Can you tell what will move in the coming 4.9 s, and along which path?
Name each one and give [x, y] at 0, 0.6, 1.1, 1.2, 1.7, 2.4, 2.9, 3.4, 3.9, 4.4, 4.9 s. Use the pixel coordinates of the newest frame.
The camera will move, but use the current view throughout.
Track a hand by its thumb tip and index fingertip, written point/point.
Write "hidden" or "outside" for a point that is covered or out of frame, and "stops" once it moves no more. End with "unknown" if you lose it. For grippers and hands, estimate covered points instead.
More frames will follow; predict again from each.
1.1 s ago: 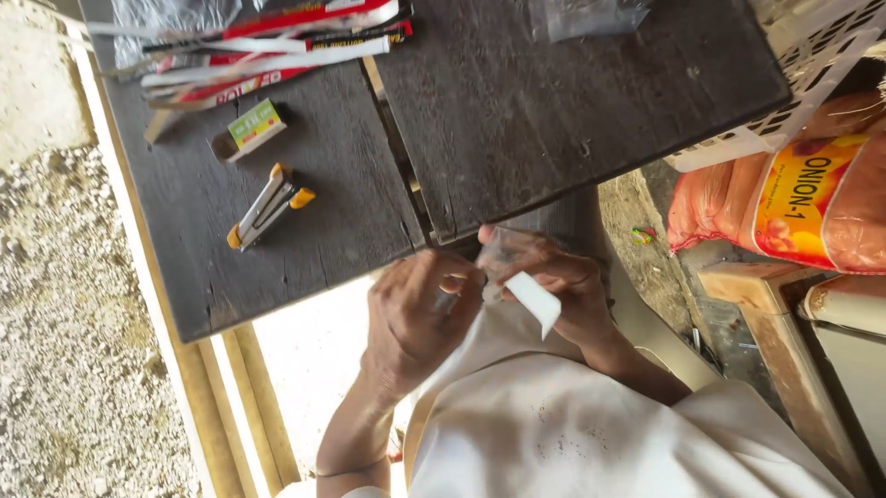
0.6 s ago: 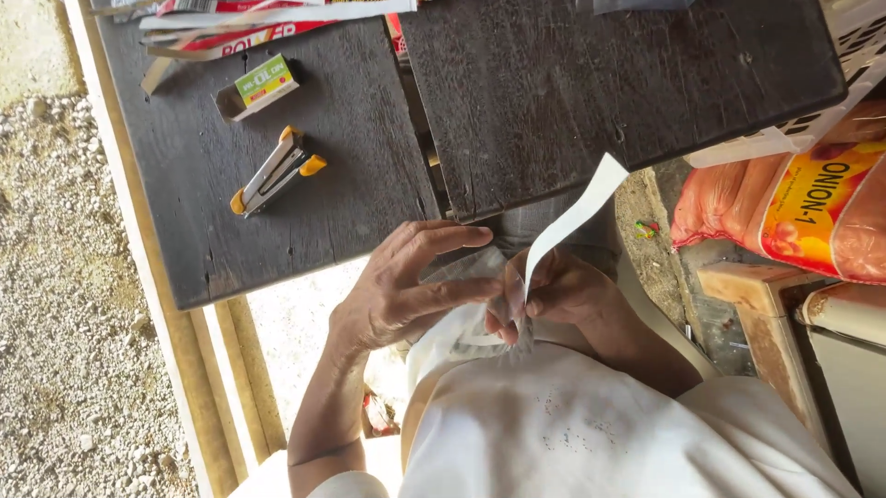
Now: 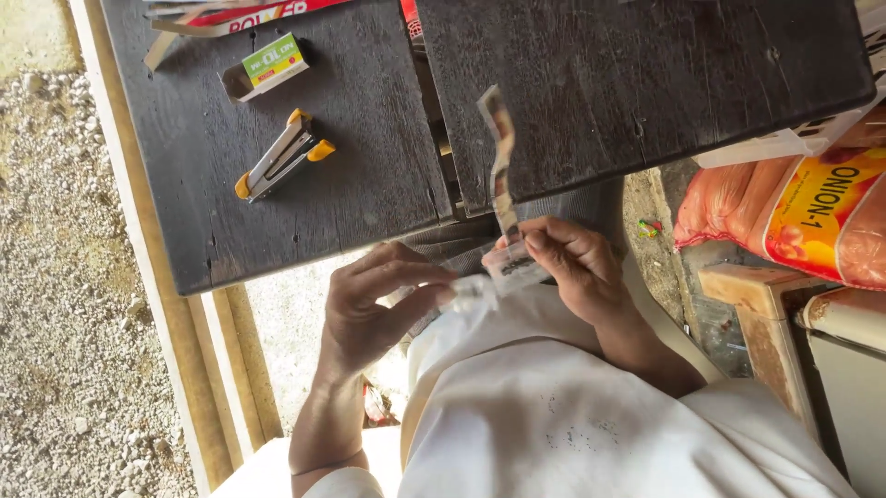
metal stapler with yellow ends: [281, 156] [281, 156] [281, 156] [281, 156] [281, 156] [319, 169] [446, 273] [461, 268] stops
printed cardboard strip with white back: [501, 173] [457, 204] [449, 211] [451, 211] [463, 212] [512, 193] [527, 187] [516, 227] [501, 243] [494, 243] [489, 291]
small clear plastic packet: [498, 277] [496, 280] [491, 279] [491, 280] [493, 283] [510, 265] [514, 258] [515, 278] [503, 287] [503, 290] [497, 295]
left hand: [453, 287]/[455, 283] [488, 265]/[477, 263] [483, 254]/[472, 260] [486, 253]/[473, 261] [428, 258]/[429, 249] [345, 186]/[314, 148] [461, 303]/[454, 246] [472, 294]/[463, 241] [471, 286]/[458, 237] [473, 290]/[461, 241] [473, 290]/[468, 246]
right hand: [529, 238]/[508, 243] [506, 257]/[495, 269] [499, 258]/[483, 264] [488, 261]/[476, 263] [508, 262]/[499, 262] [533, 247]/[526, 248] [539, 247]/[529, 248] [535, 258]/[524, 254] [522, 273]/[509, 269] [519, 268]/[507, 264] [511, 282]/[501, 280]

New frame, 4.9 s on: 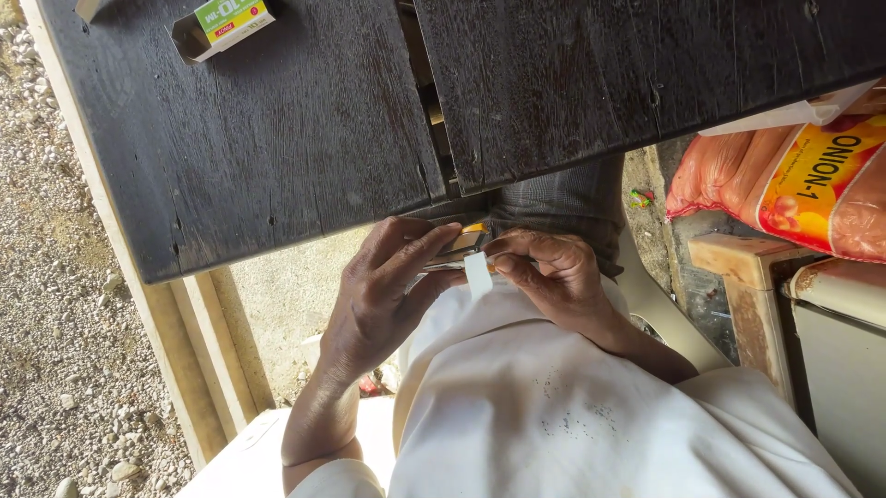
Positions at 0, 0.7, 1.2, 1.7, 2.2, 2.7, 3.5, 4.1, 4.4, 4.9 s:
metal stapler with yellow ends: [451, 248] [444, 251] [445, 244] [453, 245] [455, 263] [284, 129] [266, 113] stops
printed cardboard strip with white back: [478, 270] [467, 235] [472, 248] [483, 258] [467, 231] [490, 237] [549, 191] [599, 156] [606, 151] hidden
small clear plastic packet: [487, 274] [479, 279] [478, 279] [487, 274] [486, 269] [484, 263] [545, 256] [553, 236] [549, 237] hidden
small clear plastic packet: hidden hidden hidden hidden hidden hidden hidden [456, 78] [494, 145] hidden
left hand: [460, 271]/[456, 223] [453, 268]/[447, 222] [453, 261]/[449, 222] [458, 263]/[455, 228] [465, 274]/[460, 242] [300, 153]/[270, 105] outside [431, 78]/[430, 74] [481, 206]/[472, 135] [491, 252]/[483, 269]
right hand: [501, 260]/[491, 258] [501, 262]/[490, 251] [497, 260]/[489, 247] [478, 285]/[482, 209] [482, 281]/[479, 244] [490, 258]/[487, 250] [547, 241]/[551, 241] [565, 209]/[558, 204] [569, 205]/[559, 202] [532, 286]/[513, 268]

